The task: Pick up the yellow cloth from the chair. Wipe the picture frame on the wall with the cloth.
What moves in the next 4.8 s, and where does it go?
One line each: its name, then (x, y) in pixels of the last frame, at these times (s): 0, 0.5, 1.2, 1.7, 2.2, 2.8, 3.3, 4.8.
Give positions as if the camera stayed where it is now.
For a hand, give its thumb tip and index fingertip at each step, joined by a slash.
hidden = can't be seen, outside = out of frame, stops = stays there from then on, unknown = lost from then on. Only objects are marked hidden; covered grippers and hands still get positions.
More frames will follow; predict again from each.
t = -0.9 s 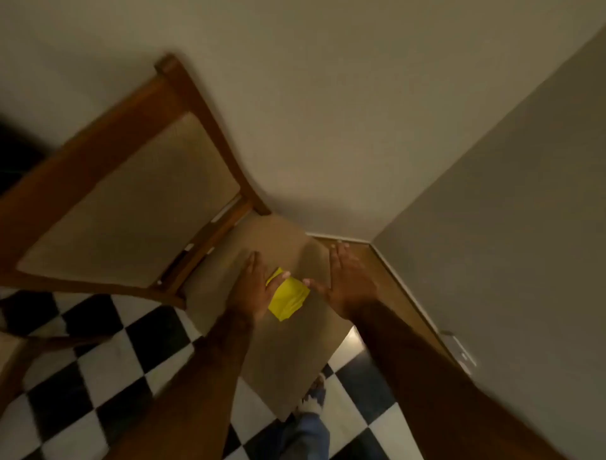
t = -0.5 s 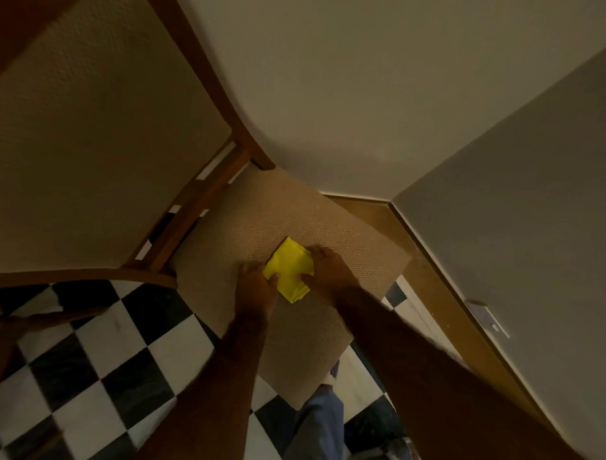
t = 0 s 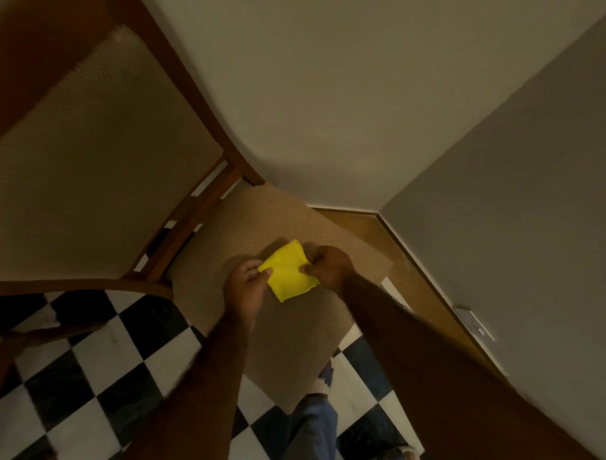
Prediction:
folded yellow cloth: (289, 270) (400, 223) hidden hidden hidden hidden hidden hidden
left hand: (271, 269)/(265, 263) (345, 206)/(342, 195) unknown
right hand: (302, 268)/(311, 261) (417, 222)/(421, 208) unknown

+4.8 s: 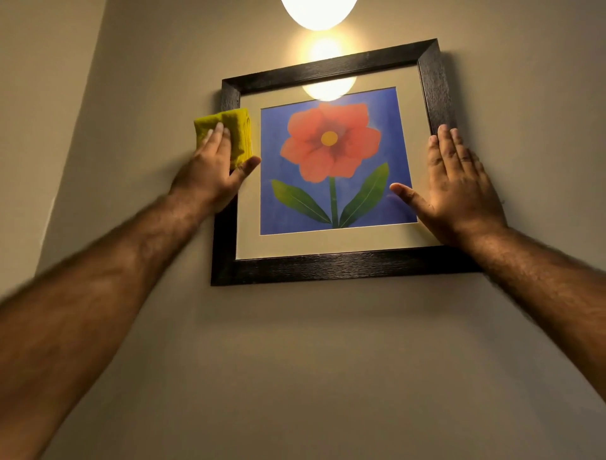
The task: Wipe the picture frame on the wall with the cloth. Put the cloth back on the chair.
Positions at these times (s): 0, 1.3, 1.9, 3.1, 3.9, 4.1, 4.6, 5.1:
folded yellow cloth: (227, 138) (227, 116) (227, 202) (178, 243) outside hidden hidden hidden
left hand: (255, 155)/(221, 129) (258, 134)/(223, 113) (228, 196)/(220, 193) (159, 236)/(148, 227) outside unknown
right hand: (397, 184)/(440, 134) (397, 183)/(442, 133) (397, 185)/(441, 136) (188, 248)/(222, 200) outside outside unknown

